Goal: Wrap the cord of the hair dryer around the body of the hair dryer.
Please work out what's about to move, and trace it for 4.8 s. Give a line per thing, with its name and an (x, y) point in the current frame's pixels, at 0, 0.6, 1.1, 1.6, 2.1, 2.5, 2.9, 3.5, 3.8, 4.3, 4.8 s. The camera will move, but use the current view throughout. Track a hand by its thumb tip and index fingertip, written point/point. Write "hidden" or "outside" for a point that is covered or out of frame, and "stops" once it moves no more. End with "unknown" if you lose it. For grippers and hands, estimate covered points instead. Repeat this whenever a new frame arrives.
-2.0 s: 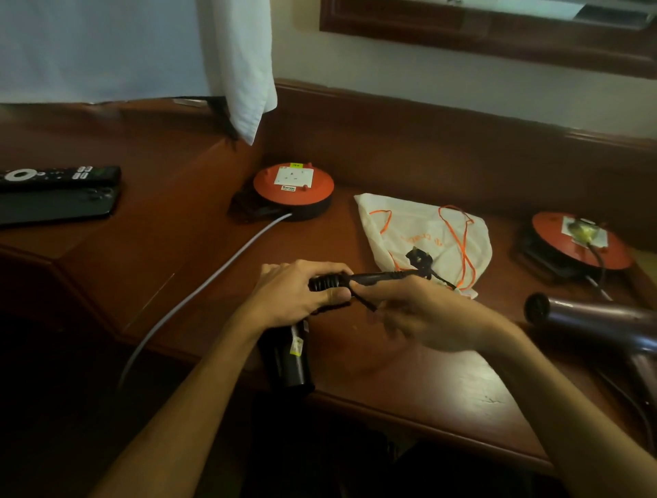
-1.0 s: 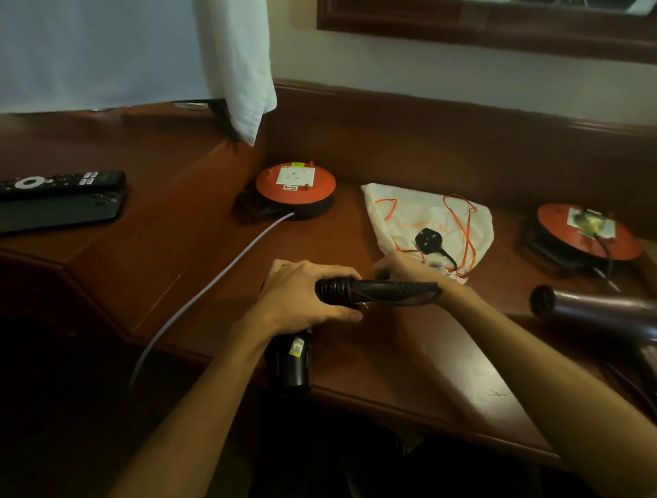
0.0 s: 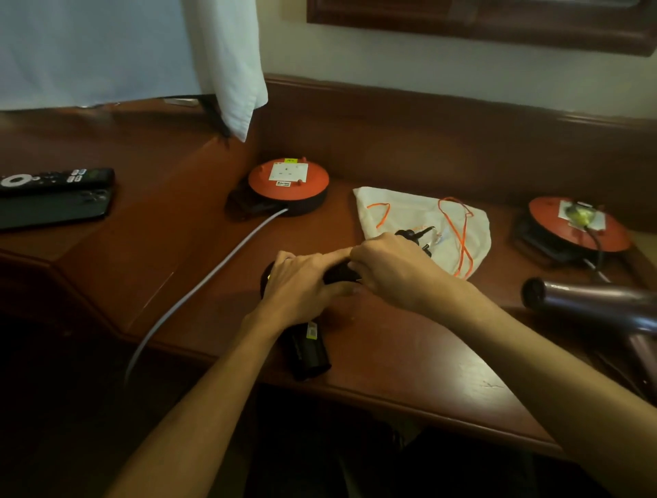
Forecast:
black hair dryer with cord: (304, 327) (298, 310) (296, 317) (292, 338) (294, 339) (292, 327) (296, 332) (309, 336) (310, 337) (305, 328) (295, 315)
left hand: (362, 280)/(357, 249) (352, 275)/(350, 247) (360, 280)/(358, 264) (365, 306)/(354, 260) (360, 291)/(355, 271) (345, 263)/(340, 252) (367, 277)/(340, 258) (365, 269)/(345, 233) (354, 265)/(349, 243) (368, 269)/(348, 238) (378, 274)/(348, 274)
right hand: (349, 263)/(351, 265) (369, 298)/(361, 297) (362, 299)/(362, 296) (362, 272)/(379, 281) (364, 282)/(363, 279) (355, 286)/(354, 285) (355, 294)/(364, 307) (389, 316)/(373, 306) (385, 316)/(372, 311) (382, 317)/(369, 299) (388, 317)/(375, 295)

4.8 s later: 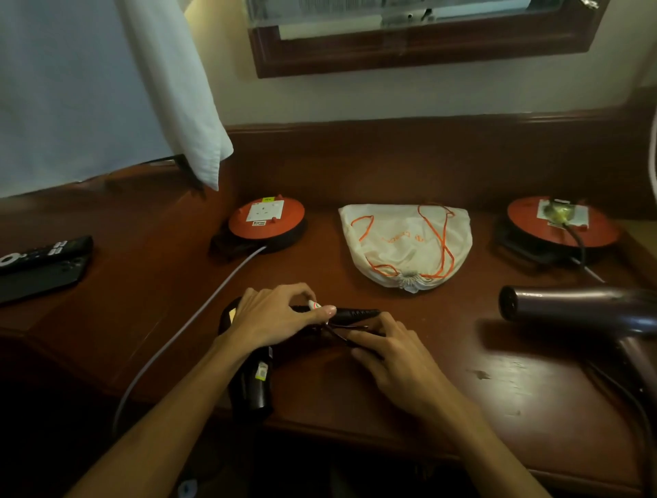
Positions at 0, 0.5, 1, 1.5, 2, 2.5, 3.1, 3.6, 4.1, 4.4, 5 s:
black hair dryer with cord: (259, 355) (259, 347) (260, 354) (254, 353) (248, 355) (245, 357) (253, 352) (256, 350) (278, 363) (280, 366) (273, 359)
left hand: (336, 305)/(315, 306) (322, 295)/(323, 299) (328, 297)/(335, 278) (326, 310)/(309, 297) (315, 303)/(309, 295) (312, 310)/(301, 292) (317, 306)/(300, 288) (317, 299)/(299, 289) (325, 300)/(330, 263) (322, 298)/(328, 263) (325, 291)/(327, 256)
right hand: (352, 347)/(340, 325) (349, 366)/(331, 356) (351, 355)/(341, 353) (355, 349)/(349, 334) (344, 325)/(352, 316) (341, 302)/(347, 298) (337, 301)/(343, 294) (343, 288)/(353, 274) (346, 284)/(359, 281) (344, 279)/(357, 272) (348, 276)/(344, 276)

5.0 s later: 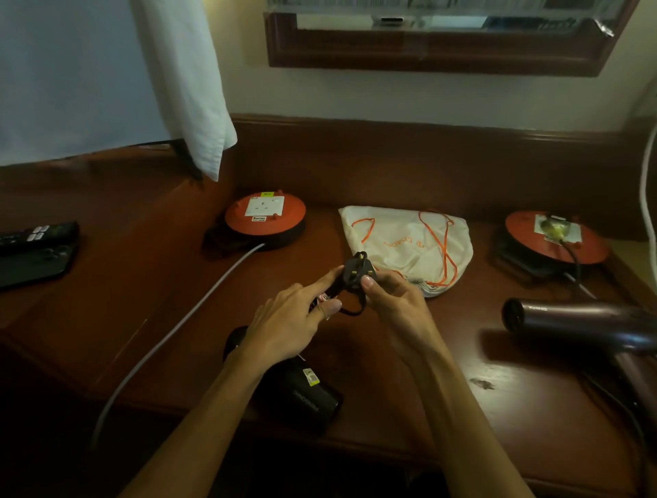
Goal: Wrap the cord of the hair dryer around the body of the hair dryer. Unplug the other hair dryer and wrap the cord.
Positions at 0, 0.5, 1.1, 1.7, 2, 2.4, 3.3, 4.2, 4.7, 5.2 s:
black hair dryer with cord: (289, 368) (277, 360) (284, 322) (306, 291) (301, 274) (300, 268) (274, 270) stops
left hand: (338, 296)/(342, 260) (348, 320)/(328, 308) (290, 335)/(258, 286) (280, 286)/(275, 252) (274, 262)/(276, 233) (273, 255)/(285, 226) (510, 299)/(516, 285) (567, 241)/(539, 214) (561, 253)/(540, 214) (547, 253)/(527, 201)
right hand: (362, 282)/(357, 281) (357, 312)/(357, 314) (349, 336)/(358, 305) (291, 317)/(298, 271) (282, 292)/(290, 257) (272, 275)/(291, 249) (576, 294)/(563, 284) (575, 230)/(570, 220) (540, 225)/(560, 216) (547, 225)/(553, 202)

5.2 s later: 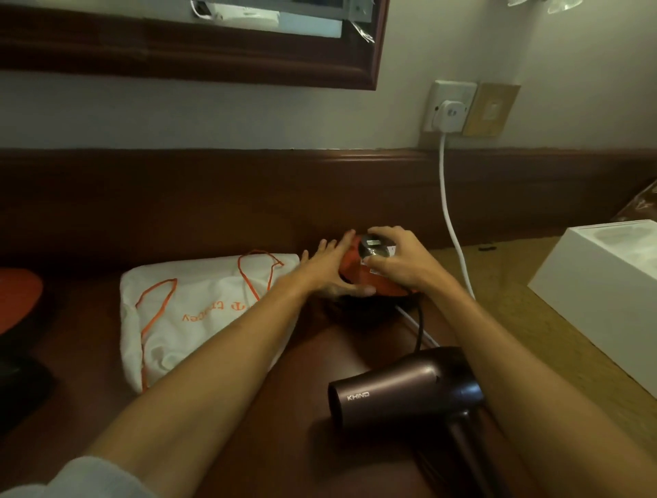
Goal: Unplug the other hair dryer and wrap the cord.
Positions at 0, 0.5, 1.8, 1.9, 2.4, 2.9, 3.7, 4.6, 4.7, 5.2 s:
metallic purple hair dryer with cord: (431, 390) (431, 390) outside outside (270, 469) (268, 486) (284, 479) (286, 492) outside outside
left hand: (373, 291)/(348, 229) (348, 350)/(336, 296) outside/(387, 469) outside/(358, 464) (298, 436)/(298, 389) (310, 474)/(295, 445) (295, 457)/(289, 394) outside/(306, 440) outside/(315, 447) outside/(348, 427)
right hand: (366, 259)/(370, 229) (350, 330)/(332, 294) outside/(384, 461) (398, 483)/(412, 426) outside/(341, 479) outside/(271, 461) outside/(286, 486) (354, 463)/(379, 452) (369, 442)/(390, 437) outside

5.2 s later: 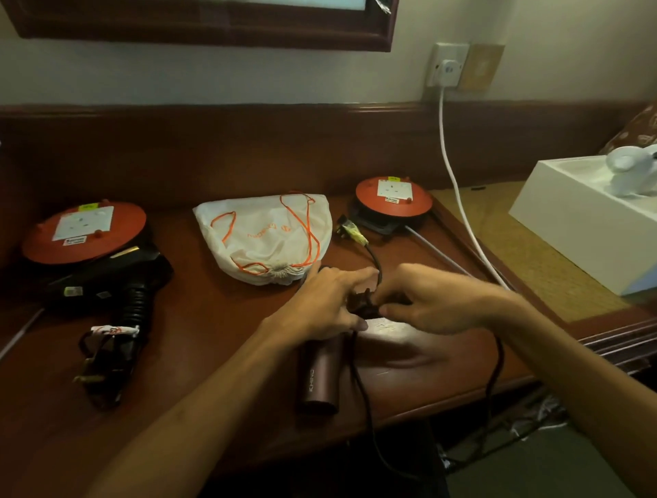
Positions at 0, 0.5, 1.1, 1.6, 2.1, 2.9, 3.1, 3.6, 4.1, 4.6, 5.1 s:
metallic purple hair dryer with cord: (330, 343) (329, 339) (309, 338) (304, 356) (297, 356) (292, 339) (285, 345) (287, 354) (288, 348) (281, 338) (270, 347)
left hand: (370, 325)/(382, 270) (365, 313)/(370, 282) (343, 324)/(344, 282) (350, 344)/(355, 296) (343, 337)/(355, 296) (319, 320)/(331, 282) (336, 318)/(330, 288) (348, 336)/(344, 276) (351, 323)/(349, 307) (331, 316)/(332, 283) (324, 325)/(323, 292)
right hand: (382, 309)/(388, 326) (381, 332)/(358, 309) (371, 316)/(379, 319) (352, 287)/(357, 299) (369, 311)/(382, 324) (345, 328)/(337, 334) (345, 319)/(344, 313) (358, 289)/(361, 302) (350, 303)/(355, 321) (355, 342)/(337, 330) (351, 320)/(353, 320)

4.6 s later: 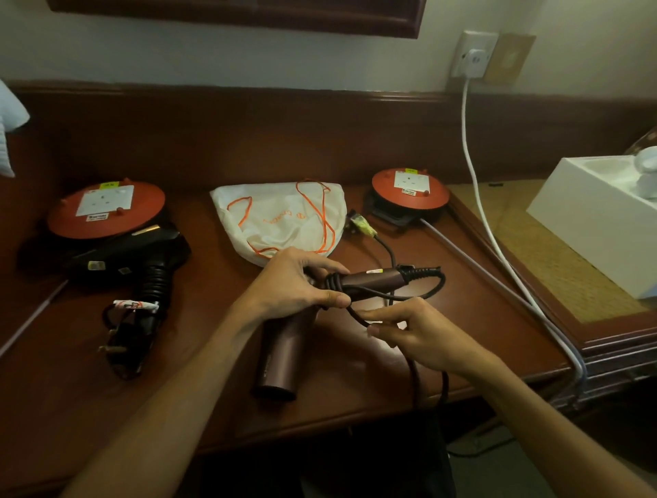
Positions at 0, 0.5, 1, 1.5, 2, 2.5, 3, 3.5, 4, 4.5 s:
metallic purple hair dryer with cord: (297, 321) (286, 330) (290, 344) (303, 341) (292, 333) (282, 339) (273, 350) (279, 348) (288, 347) (266, 330)
left hand: (348, 302)/(349, 270) (341, 310)/(340, 278) (357, 331)/(350, 281) (361, 313)/(364, 265) (342, 292)/(338, 263) (344, 303)/(334, 270) (343, 318)/(339, 281) (353, 320)/(341, 264) (361, 306)/(348, 284) (321, 292)/(327, 265)
right hand: (370, 329)/(352, 317) (365, 308)/(367, 308) (373, 296)/(368, 305) (361, 293)/(357, 308) (359, 310)/(342, 295) (346, 315)/(351, 333) (350, 292)/(358, 300) (350, 287)/(357, 301) (349, 287)/(345, 261) (357, 313)/(333, 291)

